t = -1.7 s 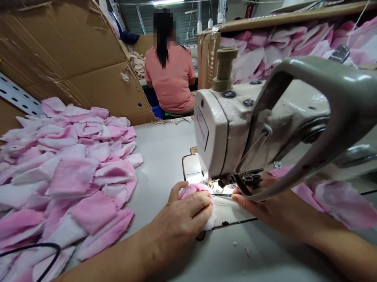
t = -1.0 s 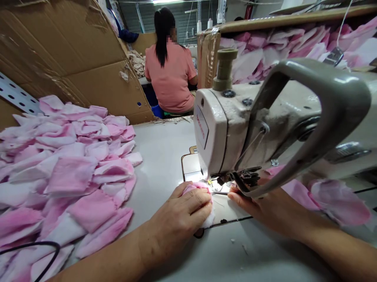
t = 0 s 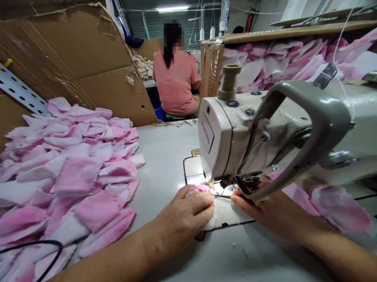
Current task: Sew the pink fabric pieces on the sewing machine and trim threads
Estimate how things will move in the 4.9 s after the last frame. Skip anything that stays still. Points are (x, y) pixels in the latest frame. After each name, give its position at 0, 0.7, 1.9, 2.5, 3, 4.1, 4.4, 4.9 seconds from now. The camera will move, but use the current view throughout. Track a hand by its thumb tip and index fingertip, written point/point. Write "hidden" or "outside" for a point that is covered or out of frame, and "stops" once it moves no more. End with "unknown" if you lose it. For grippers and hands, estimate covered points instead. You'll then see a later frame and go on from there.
pink and white plush fabric piece: (201, 194) (207, 199) (206, 196) (210, 200) (208, 199) (208, 195) stops
left hand: (209, 216)/(218, 215) (203, 214)/(212, 209) (204, 221)/(209, 208) (204, 198)/(217, 197) (203, 193)/(215, 191) unknown
right hand: (241, 197)/(236, 197) (238, 190)/(238, 196) (244, 190)/(244, 196) (247, 195)/(246, 202) (240, 199)/(242, 205) (242, 199)/(242, 207) (244, 199)/(243, 206) (244, 201)/(240, 206)

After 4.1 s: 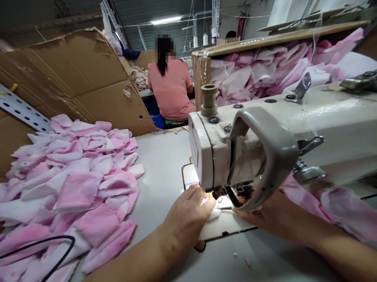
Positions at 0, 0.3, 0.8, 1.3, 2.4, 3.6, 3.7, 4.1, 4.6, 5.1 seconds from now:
pink and white plush fabric piece: (207, 204) (207, 202) (208, 204) (198, 190) hidden (196, 183) (196, 183) (197, 183) (194, 180) (197, 182)
metal tweezers: (227, 208) (227, 206) (226, 208) (225, 205) (221, 200) (220, 204) (220, 203) (217, 202) (215, 196) (222, 223)
right hand: (242, 206)/(243, 215) (245, 206)/(243, 214) (244, 209)/(240, 214) (239, 206)/(238, 212) (238, 202)/(234, 204) (229, 200)/(229, 205) (230, 199)/(229, 205) (226, 200)/(227, 204) (225, 196)/(236, 203) (235, 229)/(236, 229)

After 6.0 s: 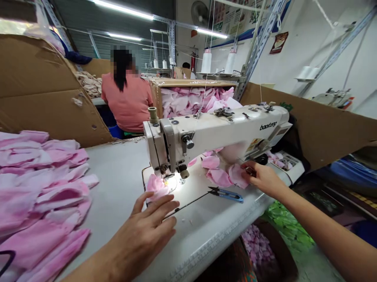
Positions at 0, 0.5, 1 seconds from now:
metal tweezers: (250, 172) (248, 173) (270, 186)
left hand: (170, 222)/(173, 228) (180, 246)/(191, 243) (187, 248)/(193, 241)
right hand: (243, 172)/(241, 169) (246, 174)/(239, 168) (263, 186)/(257, 179)

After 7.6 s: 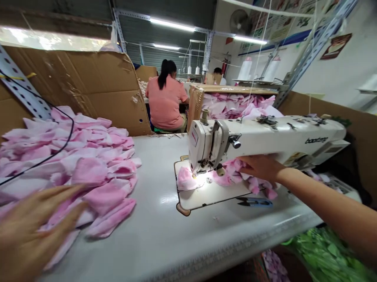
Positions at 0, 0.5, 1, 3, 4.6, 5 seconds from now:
small pale pink fabric piece: hidden hidden hidden hidden (210, 209) (206, 200)
right hand: (239, 166)/(237, 160) (241, 170)/(233, 160) (235, 174)/(230, 166) unknown

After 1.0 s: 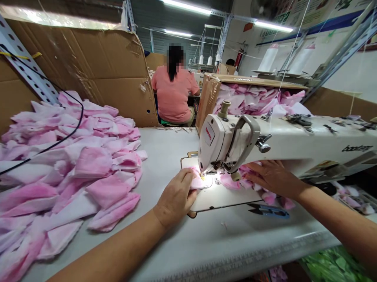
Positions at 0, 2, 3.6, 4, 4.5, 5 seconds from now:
metal tweezers: hidden hidden hidden hidden (255, 183) (247, 196)
small pale pink fabric piece: hidden hidden (218, 214) (216, 203) stops
bunch of small pink fabric pieces: (253, 180) (269, 180) stops
left hand: (192, 190)/(200, 179) (241, 204)/(239, 205) (217, 215)/(220, 216) (220, 204)/(218, 207) (220, 203)/(217, 207) (222, 205)/(218, 211)

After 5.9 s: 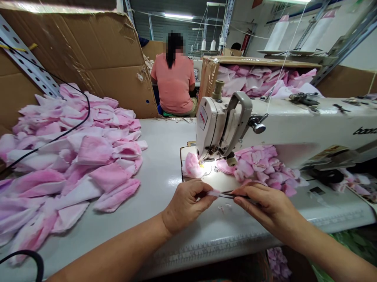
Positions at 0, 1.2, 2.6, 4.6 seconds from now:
metal tweezers: (234, 195) (228, 193) (223, 192) hidden
small pale pink fabric piece: (214, 193) (213, 195) (207, 181) hidden
left hand: (217, 194)/(215, 198) (211, 198)/(214, 198) (209, 181)/(207, 186) (193, 172)/(196, 177)
right hand: (238, 199)/(232, 199) (235, 199)/(228, 200) (225, 195)/(221, 199) (208, 195)/(213, 205)

